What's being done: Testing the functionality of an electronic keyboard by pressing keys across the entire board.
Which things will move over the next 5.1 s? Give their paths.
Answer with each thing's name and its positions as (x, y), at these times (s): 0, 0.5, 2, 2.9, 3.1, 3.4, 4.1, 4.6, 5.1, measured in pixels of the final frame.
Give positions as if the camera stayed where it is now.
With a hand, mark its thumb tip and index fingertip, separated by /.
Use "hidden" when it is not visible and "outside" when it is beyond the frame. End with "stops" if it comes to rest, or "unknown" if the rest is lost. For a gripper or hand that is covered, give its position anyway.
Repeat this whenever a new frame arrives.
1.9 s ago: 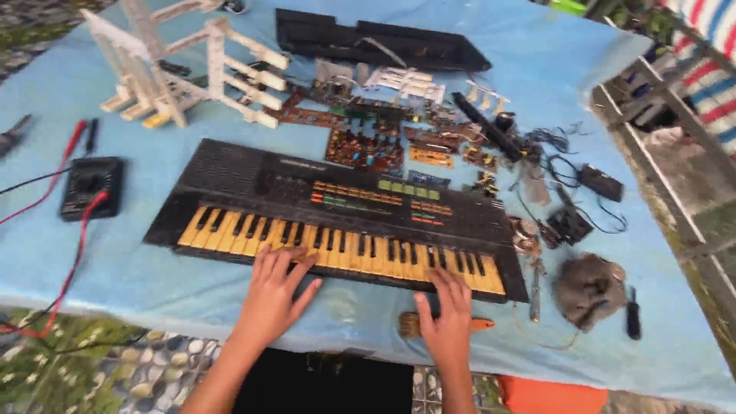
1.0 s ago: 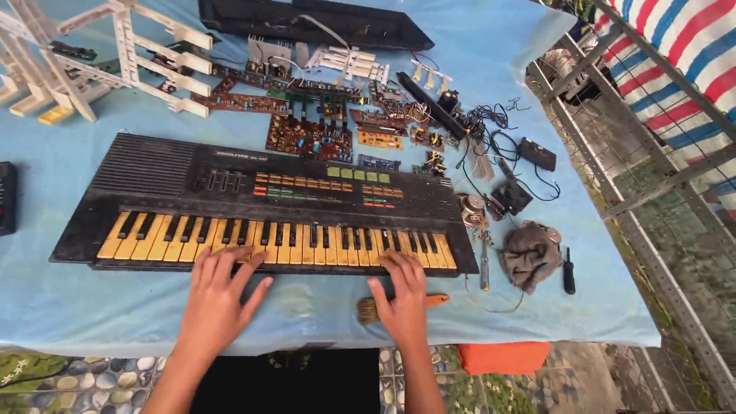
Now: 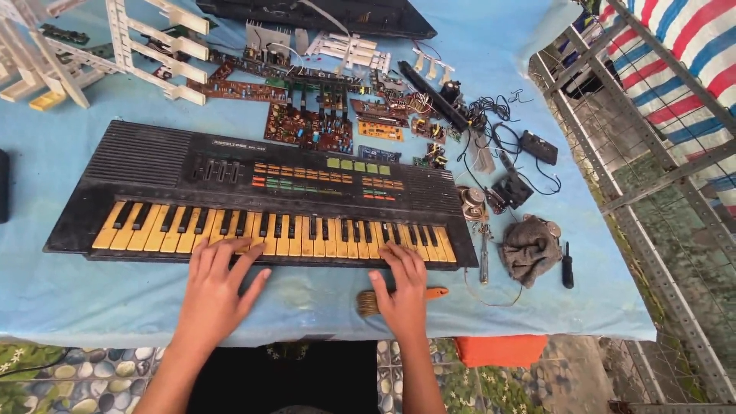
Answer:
left hand: (268, 271)/(262, 246) (267, 271)/(261, 246) (271, 263)/(265, 238) (270, 261)/(267, 236) (269, 260)/(267, 236) (270, 259)/(267, 237) (252, 373)/(258, 361) (236, 341)/(228, 315) (237, 335)/(216, 321)
right hand: (372, 271)/(379, 250) (372, 271)/(379, 251) (361, 266)/(371, 237) (363, 266)/(374, 237) (360, 264)/(368, 240) (361, 268)/(371, 239) (361, 259)/(370, 234) (369, 276)/(372, 257) (364, 276)/(367, 258)

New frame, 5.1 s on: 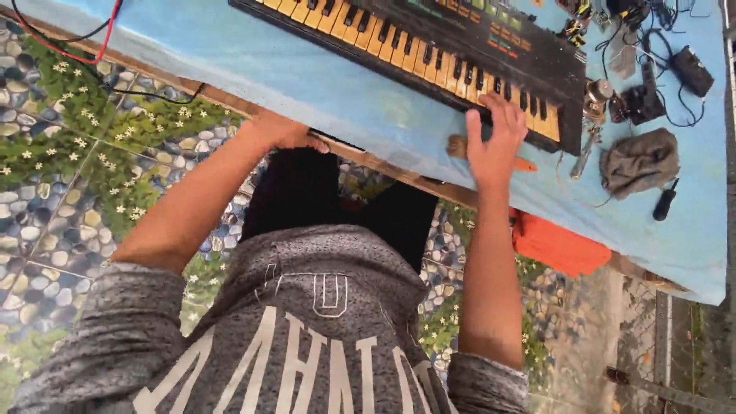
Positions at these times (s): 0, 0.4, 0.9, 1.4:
smartphone: (335, 140) (325, 157) (325, 151) (324, 148)
left hand: (326, 147)/(309, 131) (314, 169)/(312, 147) (316, 165)/(312, 143) (315, 161)/(311, 142)

